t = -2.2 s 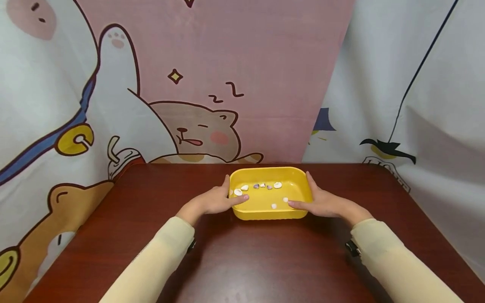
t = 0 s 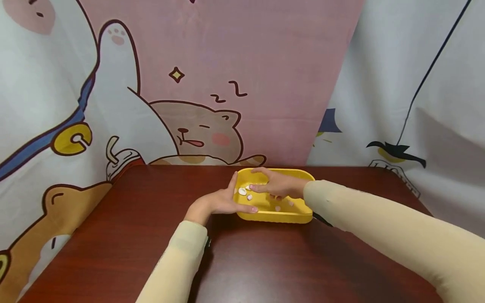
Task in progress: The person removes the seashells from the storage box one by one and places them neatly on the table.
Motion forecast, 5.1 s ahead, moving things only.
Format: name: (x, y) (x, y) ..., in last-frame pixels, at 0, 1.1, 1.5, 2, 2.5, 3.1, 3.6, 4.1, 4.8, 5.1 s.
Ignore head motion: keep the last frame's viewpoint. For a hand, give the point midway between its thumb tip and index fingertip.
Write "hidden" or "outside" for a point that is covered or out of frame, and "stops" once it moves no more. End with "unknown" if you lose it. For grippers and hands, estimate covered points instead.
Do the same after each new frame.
large white seashell: (242, 191) (242, 191) (242, 190) (242, 191) (249, 183) (318, 166) (297, 196) (239, 252) (233, 254) (233, 253)
right hand: (256, 182) (241, 177) (246, 186) (248, 195) (254, 183) (325, 168) (304, 197) (244, 254) (239, 250) (236, 255)

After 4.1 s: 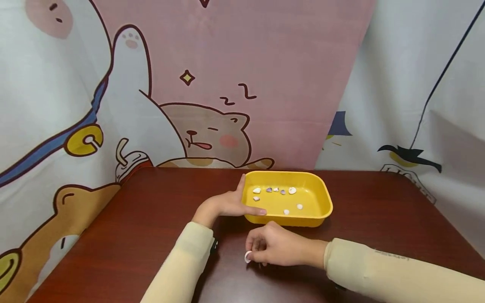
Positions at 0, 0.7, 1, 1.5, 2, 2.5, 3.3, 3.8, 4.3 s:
small white seashell: (286, 211) (286, 211) (286, 211) (286, 211) (286, 211) (286, 211) hidden hidden (268, 202)
right hand: (253, 259) (248, 254) (245, 260) (241, 236) (281, 196) (292, 213) (269, 206) (261, 201) (271, 203)

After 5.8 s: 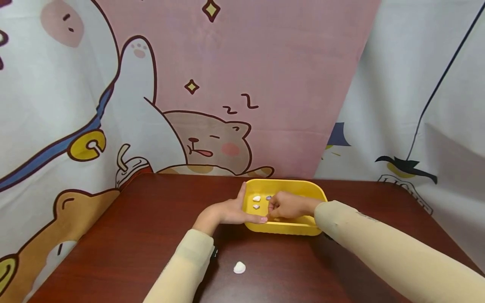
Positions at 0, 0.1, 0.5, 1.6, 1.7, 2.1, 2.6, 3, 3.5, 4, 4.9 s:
small white seashell: (270, 215) (270, 214) (268, 206) (255, 274) stops
right hand: (276, 218) (276, 216) (274, 210) (262, 276) (264, 274) (264, 269) (264, 222) (265, 208) (273, 207) (270, 217) (256, 220)

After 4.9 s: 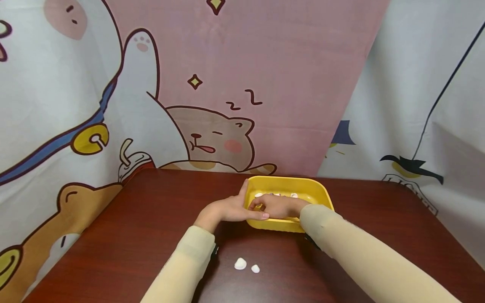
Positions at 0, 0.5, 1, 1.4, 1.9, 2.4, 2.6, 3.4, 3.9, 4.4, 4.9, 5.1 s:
small white seashell with purple inside: (258, 205) (258, 206) (257, 207) (258, 207) (258, 203) (258, 205) (258, 203) (267, 224) (270, 268) stops
right hand: (257, 217) (258, 217) (256, 218) (259, 215) (263, 210) (262, 208) (264, 206) (270, 225) (273, 268) (269, 270) (289, 195) (296, 194)

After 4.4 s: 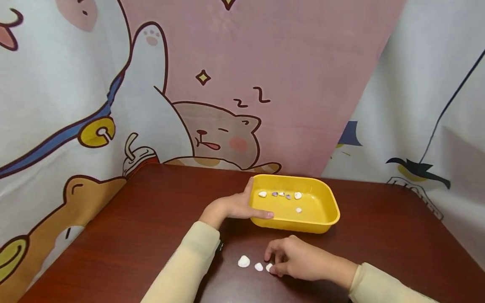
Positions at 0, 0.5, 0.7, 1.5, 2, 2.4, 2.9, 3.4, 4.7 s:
round white seashell: (298, 195) (298, 195) (297, 196) (294, 197) (292, 198) (282, 202) (281, 203) (276, 204) (274, 206)
right hand: (272, 268) (294, 194) (300, 193) (304, 202) (300, 204) (292, 201) (286, 206) (284, 207) (280, 208)

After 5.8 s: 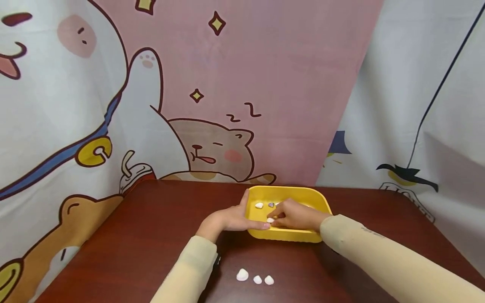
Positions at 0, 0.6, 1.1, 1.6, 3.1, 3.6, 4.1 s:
round white seashell: (271, 221) (281, 210) (283, 270) (281, 279) stops
tiny white seashell: (298, 222) (298, 222) (298, 222) (298, 222) (298, 222) (292, 221) (282, 219)
right hand: (275, 224) (285, 216) (286, 275) (284, 283) (306, 223) (300, 224) (290, 222)

